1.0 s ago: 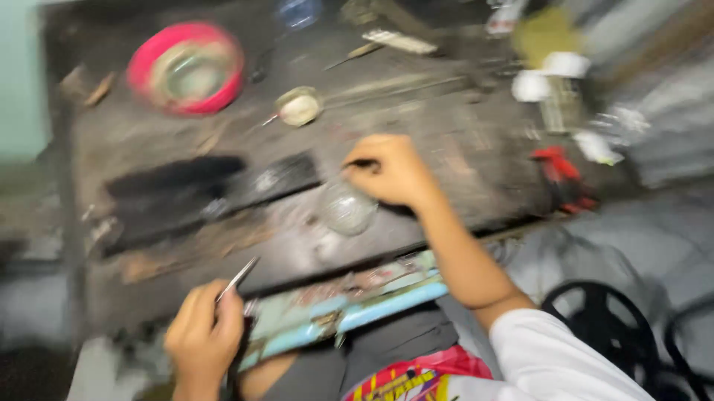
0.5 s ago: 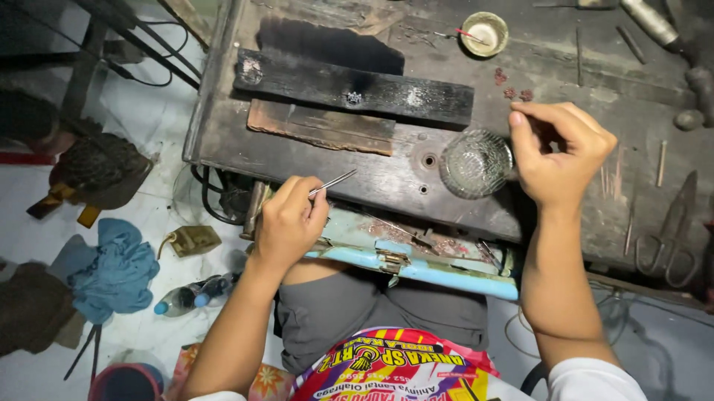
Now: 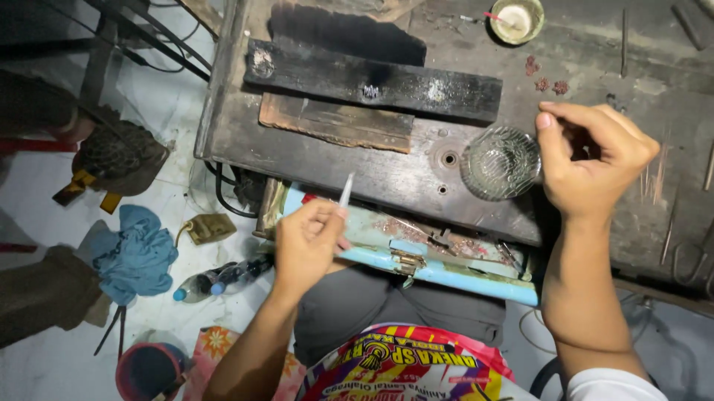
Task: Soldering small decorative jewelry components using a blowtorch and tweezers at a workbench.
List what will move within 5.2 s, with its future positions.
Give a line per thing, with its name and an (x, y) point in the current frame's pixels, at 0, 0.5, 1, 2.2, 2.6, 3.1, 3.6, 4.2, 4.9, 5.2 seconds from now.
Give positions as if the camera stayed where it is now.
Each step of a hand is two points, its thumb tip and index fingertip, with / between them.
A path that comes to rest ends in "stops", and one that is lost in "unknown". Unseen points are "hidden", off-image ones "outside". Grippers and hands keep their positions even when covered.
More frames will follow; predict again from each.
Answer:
metal tweezers: (344, 200) (370, 198) (365, 191) (322, 143) (326, 173) (337, 176) (339, 175) (340, 174) (324, 98) (325, 99)
patterned clear glass bowl: (501, 163) (501, 163) (501, 163) (505, 162) (507, 156) (525, 147) stops
left hand: (342, 210)/(347, 214) (370, 195)/(375, 210) (365, 195)/(370, 210) (330, 144)/(327, 139) (337, 165)/(331, 167) (347, 168)/(341, 167) (352, 165)/(347, 168) (351, 164)/(347, 167) (336, 84)/(327, 89) (338, 84)/(331, 88)
right hand: (546, 107)/(545, 109) (539, 110)/(538, 112) (541, 110)/(538, 113) (489, 143)/(501, 127) (468, 178)/(473, 158) (457, 172)/(464, 173) (434, 191)/(438, 196) (426, 195)/(431, 197) (386, 217)/(394, 212) (386, 216)/(394, 210)

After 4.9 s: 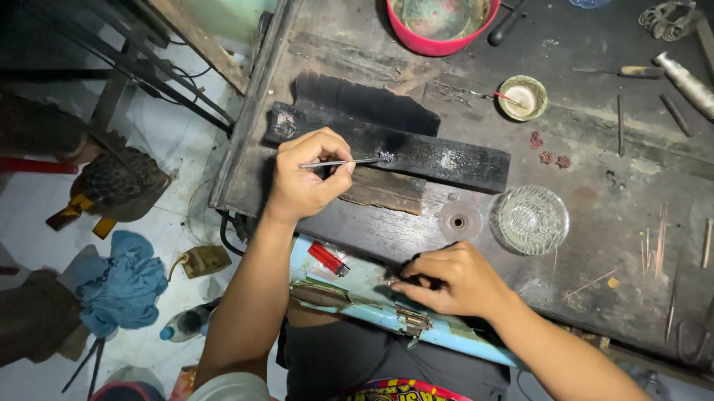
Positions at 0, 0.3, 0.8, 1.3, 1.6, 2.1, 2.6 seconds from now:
metal tweezers: (339, 163) (340, 163) (342, 163) (342, 163) (340, 163) (376, 236) (389, 236)
left hand: (356, 159)/(347, 163) (357, 158)/(350, 161) (358, 158)/(351, 161) (358, 158)/(351, 161) (356, 159)/(349, 161) (394, 236)/(395, 237) (228, 183)/(237, 190)
right hand: (396, 285)/(404, 281) (396, 285)/(404, 279) (395, 286)/(404, 279) (394, 286)/(403, 279) (394, 287)/(403, 279) (387, 322)/(409, 311) (373, 379)/(387, 354)

